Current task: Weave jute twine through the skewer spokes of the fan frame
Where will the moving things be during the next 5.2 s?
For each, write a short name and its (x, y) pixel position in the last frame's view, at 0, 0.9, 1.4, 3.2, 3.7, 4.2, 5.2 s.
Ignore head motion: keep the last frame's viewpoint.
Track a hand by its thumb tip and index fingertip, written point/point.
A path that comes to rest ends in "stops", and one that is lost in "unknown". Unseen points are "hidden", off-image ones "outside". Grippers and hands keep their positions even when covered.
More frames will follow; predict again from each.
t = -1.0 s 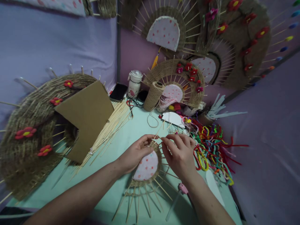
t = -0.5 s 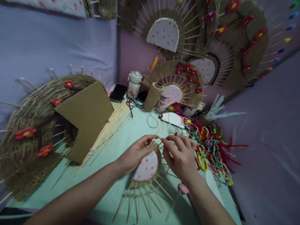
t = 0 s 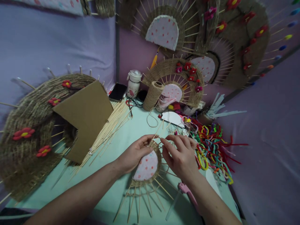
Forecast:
small fan frame with skewer spokes and dotted centre: (148, 168) (149, 168) (148, 165) hidden (147, 168) (144, 163) (146, 164)
pink hot glue gun: (186, 190) (186, 190) (186, 190) (186, 190) (186, 190) (192, 182) (193, 160)
strand of jute twine: (161, 139) (162, 139) (168, 149) (165, 145) (166, 146) (168, 149) (168, 149)
right hand: (165, 146)/(162, 140) (165, 146)/(162, 140) (181, 146)/(178, 140) (173, 146)/(171, 147) (175, 156)/(171, 148) (191, 189)/(191, 181) (190, 168)/(180, 166)

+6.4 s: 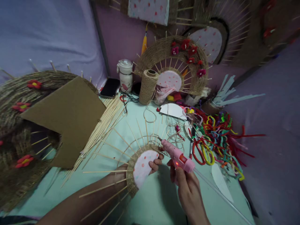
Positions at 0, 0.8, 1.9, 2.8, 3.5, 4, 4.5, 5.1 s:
small fan frame with skewer spokes and dotted centre: (141, 166) (141, 166) (138, 158) (135, 165) (132, 167) (133, 167) (136, 169) (142, 168)
pink hot glue gun: (179, 157) (180, 156) (192, 170) (180, 189) stops
strand of jute twine: (157, 139) (157, 139) (157, 139) (162, 140) (161, 136) (158, 134) (157, 135) (165, 142)
left hand: (157, 157)/(159, 157) (156, 157)/(159, 158) (150, 142)/(155, 140) (152, 142)/(157, 142) (152, 143)/(156, 143) (153, 144)/(157, 145) (153, 140)/(157, 141) (152, 141)/(152, 138)
right hand: (178, 166)/(170, 169) (179, 165)/(170, 168) (190, 178)/(190, 170) (169, 147)/(167, 139) (170, 142)/(163, 135) (168, 142)/(158, 138) (161, 149)/(158, 135) (174, 151)/(171, 145)

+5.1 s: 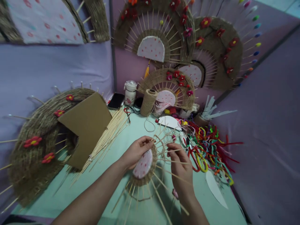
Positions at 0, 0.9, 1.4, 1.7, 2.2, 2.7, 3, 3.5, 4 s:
small fan frame with skewer spokes and dotted centre: (146, 166) (146, 164) (147, 176) (148, 173) (149, 172) (150, 173) (150, 173) (150, 173) (149, 170)
strand of jute twine: (164, 149) (166, 154) (167, 160) (166, 162) (167, 162) (165, 153) (164, 152) (164, 153) (161, 155)
left hand: (154, 143)/(154, 142) (153, 141)/(151, 142) (157, 162)/(160, 157) (157, 158)/(160, 157) (158, 157)/(161, 155) (160, 157)/(163, 155) (161, 157)/(162, 156) (161, 157)/(163, 155) (158, 153)/(160, 154)
right hand: (171, 151)/(169, 147) (168, 154)/(167, 152) (170, 156)/(169, 158) (168, 160)/(167, 161) (169, 160)/(168, 160) (167, 151)/(169, 152) (166, 148)/(168, 151) (166, 151)/(166, 155) (185, 158)/(186, 161)

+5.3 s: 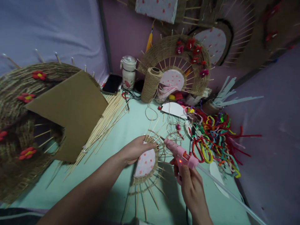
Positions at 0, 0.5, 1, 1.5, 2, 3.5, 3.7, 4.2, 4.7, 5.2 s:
pink hot glue gun: (182, 155) (180, 154) (180, 155) (180, 155) (180, 155) (196, 194) stops
strand of jute twine: (162, 144) (162, 144) (162, 144) (162, 144) (162, 144) (166, 141) (165, 141) (165, 143) (169, 151) (165, 140)
left hand: (159, 144)/(157, 144) (159, 144)/(158, 144) (160, 145)/(158, 145) (160, 146)/(159, 145) (160, 146)/(160, 145) (160, 146)/(160, 143) (160, 148)/(159, 145) (161, 148)/(161, 144) (158, 144)/(159, 142) (152, 137)/(153, 136)
right hand: (183, 162)/(172, 162) (182, 163)/(172, 165) (181, 163)/(172, 165) (182, 164)/(173, 166) (182, 163)/(173, 166) (167, 138)/(167, 138) (167, 140)/(166, 141) (168, 142)/(167, 145) (197, 145)/(194, 138) (169, 142)/(165, 137)

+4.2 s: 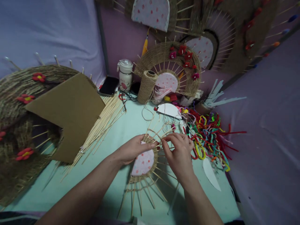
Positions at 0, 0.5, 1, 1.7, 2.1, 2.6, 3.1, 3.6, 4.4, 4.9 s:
small fan frame with skewer spokes and dotted centre: (146, 162) (146, 159) (144, 158) (141, 156) (138, 155) (138, 154) (139, 151) (137, 147) (137, 144) (135, 142)
strand of jute twine: (161, 141) (164, 148) (160, 138) (161, 142) (160, 145) (156, 145) (159, 148) (157, 143) (155, 142) (153, 140)
left hand: (157, 145)/(157, 142) (154, 142)/(155, 140) (149, 135)/(149, 134) (149, 136)/(148, 134) (147, 136)/(145, 134) (147, 135)/(145, 134) (145, 131)/(143, 129) (139, 126)/(139, 124) (138, 123)/(135, 122) (136, 121)/(133, 120)
right hand: (163, 140)/(163, 142) (189, 141)/(187, 134) (164, 139)/(161, 135) (162, 142)/(160, 139) (168, 146)/(165, 142) (180, 140)/(177, 137) (163, 149)/(160, 148) (172, 146)/(169, 143) (174, 144)/(172, 144) (175, 144)/(173, 143)

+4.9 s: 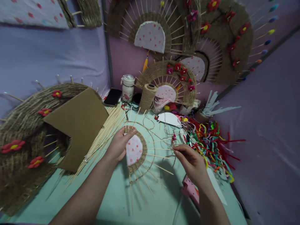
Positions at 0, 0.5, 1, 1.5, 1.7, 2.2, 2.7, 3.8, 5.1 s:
small fan frame with skewer spokes and dotted centre: (137, 150) (138, 148) (141, 149) (148, 148) (146, 146) (143, 133) (143, 133) (139, 133) (141, 135)
strand of jute twine: (154, 149) (159, 151) (160, 148) (167, 148) (166, 145) (163, 137) (163, 137) (160, 134) (163, 134)
left hand: (138, 130)/(135, 129) (136, 129)/(132, 128) (137, 130)/(135, 131) (143, 135)/(142, 130) (145, 139)/(147, 135) (144, 125)/(149, 121) (144, 127)/(148, 123) (139, 129)/(141, 125) (143, 131)/(146, 126)
right hand: (176, 153)/(174, 151) (170, 150)/(169, 148) (162, 151)/(159, 148) (168, 145)/(162, 146) (167, 144)/(163, 145) (168, 141)/(162, 138) (171, 138)/(166, 137) (175, 136)/(169, 127) (169, 134)/(167, 134)

